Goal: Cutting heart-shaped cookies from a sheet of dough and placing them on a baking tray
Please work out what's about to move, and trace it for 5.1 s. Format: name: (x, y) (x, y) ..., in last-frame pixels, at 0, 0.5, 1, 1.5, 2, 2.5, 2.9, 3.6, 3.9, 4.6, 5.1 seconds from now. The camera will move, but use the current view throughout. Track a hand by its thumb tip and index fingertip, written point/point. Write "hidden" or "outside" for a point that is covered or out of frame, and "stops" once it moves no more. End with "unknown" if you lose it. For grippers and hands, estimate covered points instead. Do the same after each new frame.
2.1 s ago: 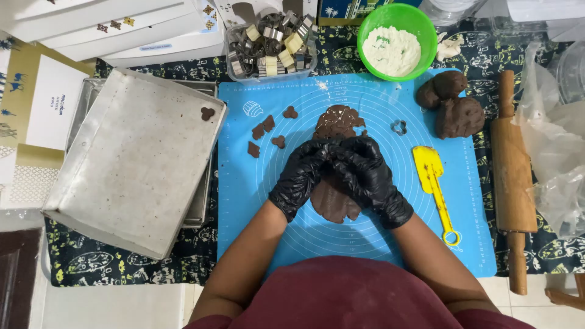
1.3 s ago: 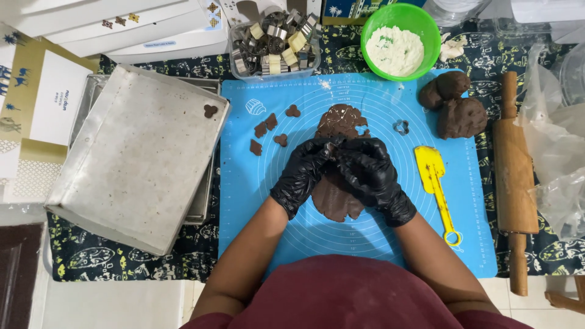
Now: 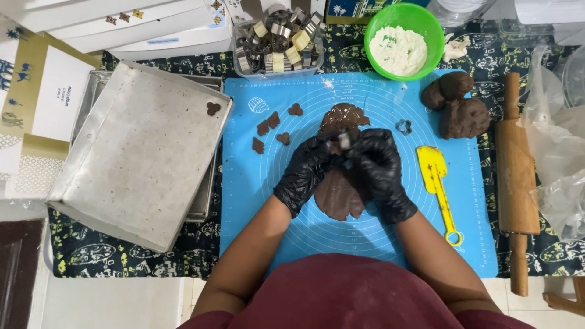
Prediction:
diamond-shaped metal cookie cutter: (344, 141) (410, 111) (388, 127) stops
clover-shaped metal cookie cutter: (404, 126) (404, 126) (404, 126) (404, 126) (405, 130) (359, 158) (361, 158) (360, 157) (360, 157) (364, 155) (367, 154)
diamond-shaped chocolate dough piece: (334, 146) (283, 140) (282, 155) stops
left hand: (337, 142)/(337, 132) (276, 133)/(281, 120) (289, 153)/(276, 137) (313, 147)/(284, 111) (343, 150)/(336, 124) (335, 148)/(324, 121) (329, 148)/(316, 119) (326, 150)/(309, 119) (328, 148)/(311, 119) (340, 151)/(332, 124) (351, 153)/(347, 133)
right hand: (368, 138)/(372, 135) (401, 127)/(408, 125) (387, 135)/(389, 128) (425, 130)/(424, 117) (395, 137)/(401, 119) (368, 161)/(371, 140) (364, 167)/(366, 145) (361, 164)/(363, 150) (363, 151)/(360, 131) (365, 157)/(364, 139) (373, 151)/(376, 140)

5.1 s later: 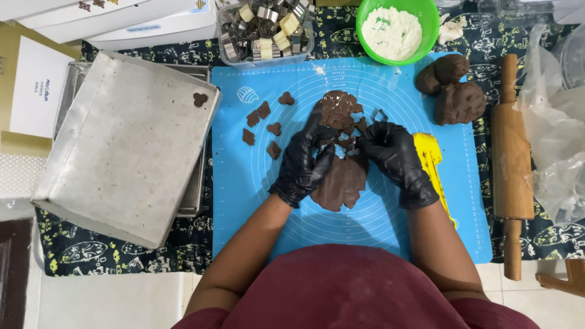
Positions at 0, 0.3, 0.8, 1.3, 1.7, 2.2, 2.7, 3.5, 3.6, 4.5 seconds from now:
clover-shaped metal cookie cutter: (358, 143) (338, 141) (327, 143) (328, 145) (324, 144) (325, 145) (327, 142) (411, 101) (409, 101) hidden
clover-shaped chocolate dough piece: hidden hidden hidden hidden hidden hidden hidden (271, 117) (264, 112) (285, 115)
left hand: (342, 143)/(337, 122) (344, 142)/(345, 132) (331, 145)/(331, 133) (329, 143)/(331, 130) (332, 146)/(331, 133) (333, 147)/(331, 133) (333, 146)/(333, 132) (281, 126)/(265, 81) (273, 116)/(252, 73) (300, 113)/(291, 94)
right hand: (365, 140)/(368, 128) (345, 151)/(353, 141) (345, 148)/(351, 135) (338, 157)/(342, 142) (335, 157)/(342, 143) (334, 156)/(340, 142) (336, 159)/(337, 145) (417, 109)/(424, 101) (414, 109)/(419, 101) (378, 130)/(388, 101)

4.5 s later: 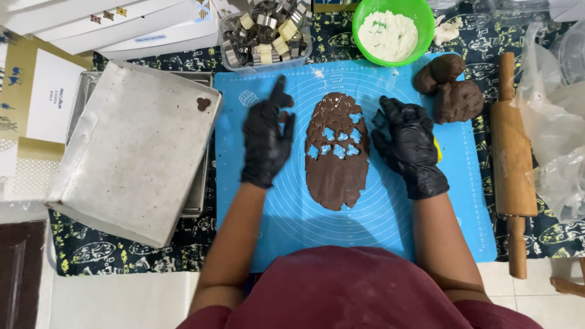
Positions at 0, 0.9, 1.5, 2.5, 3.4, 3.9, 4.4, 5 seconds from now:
diamond-shaped metal cookie cutter: (380, 119) hidden hidden (311, 165) (314, 160) (316, 158) (339, 138) (375, 128)
left hand: (298, 113)/(289, 95) (286, 138)/(284, 107) (317, 151)/(294, 105) (315, 165)/(291, 105) (288, 129)/(303, 105) (301, 126)/(312, 107) (318, 141)/(321, 133) (304, 134)/(306, 126)
right hand: (376, 129)/(384, 100) (324, 163)/(307, 160) (318, 177)/(320, 139) (316, 163)/(315, 129) (308, 162)/(310, 142) (313, 165)/(324, 144) (345, 132)/(353, 128) (396, 121)/(402, 107)

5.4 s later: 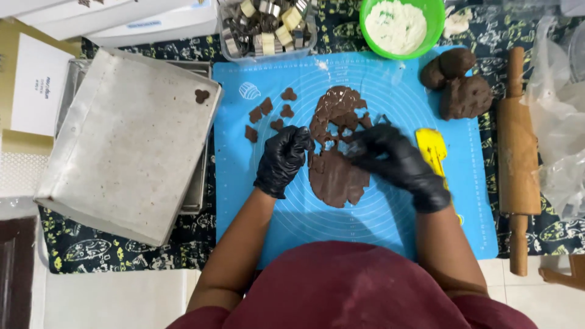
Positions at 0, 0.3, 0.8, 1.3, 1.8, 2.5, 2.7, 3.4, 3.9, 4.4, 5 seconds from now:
clover-shaped metal cookie cutter: (352, 149) (330, 159) (329, 160) (329, 160) (329, 159) (328, 159) (327, 160) (325, 158) (324, 160) (325, 158) (334, 143)
left hand: (306, 133)/(307, 148) (308, 136)/(303, 153) (321, 156)/(320, 150) (318, 163)/(320, 149) (323, 166)/(322, 146) (331, 166)/(327, 141) (329, 164)/(325, 144) (314, 144)/(323, 132) (311, 142)/(315, 143) (311, 144)/(313, 146) (334, 150)/(334, 138)
right hand: (356, 158)/(358, 135) (332, 165)/(325, 142) (333, 166)/(331, 143) (332, 164)/(331, 149) (334, 168)/(334, 148) (334, 168)/(335, 143) (335, 174)/(335, 150) (326, 175)/(335, 156) (323, 171)/(332, 152) (322, 164)/(331, 144) (340, 135)/(341, 139)

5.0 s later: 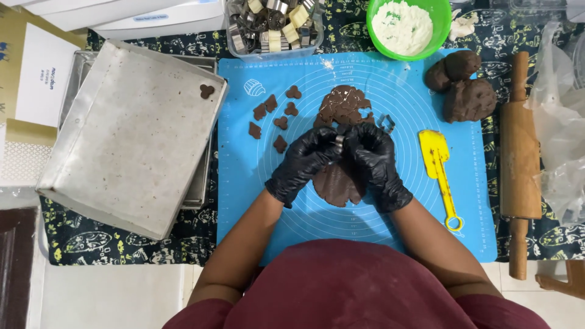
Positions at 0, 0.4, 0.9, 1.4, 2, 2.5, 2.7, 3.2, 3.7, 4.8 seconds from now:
clover-shaped metal cookie cutter: (339, 140) (329, 140) (328, 143) (327, 145) (328, 145) (330, 143) (329, 142) (342, 136) (388, 110) hidden
clover-shaped chocolate dough piece: hidden (329, 141) (327, 144) (327, 145) (328, 145) (327, 145) (327, 144) (327, 144) hidden (274, 86)
left hand: (338, 148)/(338, 135) (328, 139)/(331, 131) (329, 138)/(327, 131) (328, 140)/(327, 135) (331, 143)/(330, 135) (330, 142)/(330, 135) (330, 141)/(331, 134) (324, 135)/(334, 131) (276, 116)/(278, 90) (316, 113)/(312, 121)
right hand: (344, 132)/(346, 137) (342, 141)/(341, 138) (336, 154)/(341, 143) (333, 155)/(337, 142) (328, 156)/(336, 141) (332, 160)/(338, 141) (339, 158)/(340, 137) (344, 148)/(352, 136) (388, 115)/(406, 106) (388, 129)/(392, 100)

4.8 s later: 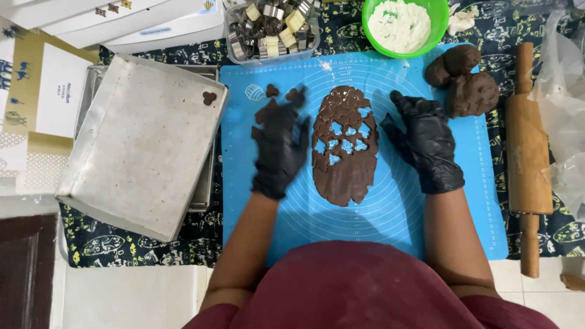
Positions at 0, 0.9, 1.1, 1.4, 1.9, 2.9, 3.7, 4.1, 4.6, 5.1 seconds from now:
left hand: (310, 113)/(307, 121) (342, 156)/(345, 134) (353, 166)/(353, 135) (354, 166)/(355, 137) (355, 163)/(358, 135) (353, 161)/(356, 139) (351, 161)/(348, 135) (352, 171)/(350, 139) (341, 147)/(345, 124) (329, 139)/(330, 117)
right hand: (388, 126)/(391, 97) (355, 160)/(358, 133) (355, 167)/(359, 138) (358, 177)/(364, 145) (358, 178)/(367, 146) (357, 157)/(368, 143) (346, 154)/(354, 151) (347, 155)/(355, 149) (359, 156)/(366, 140) (341, 166)/(350, 144)

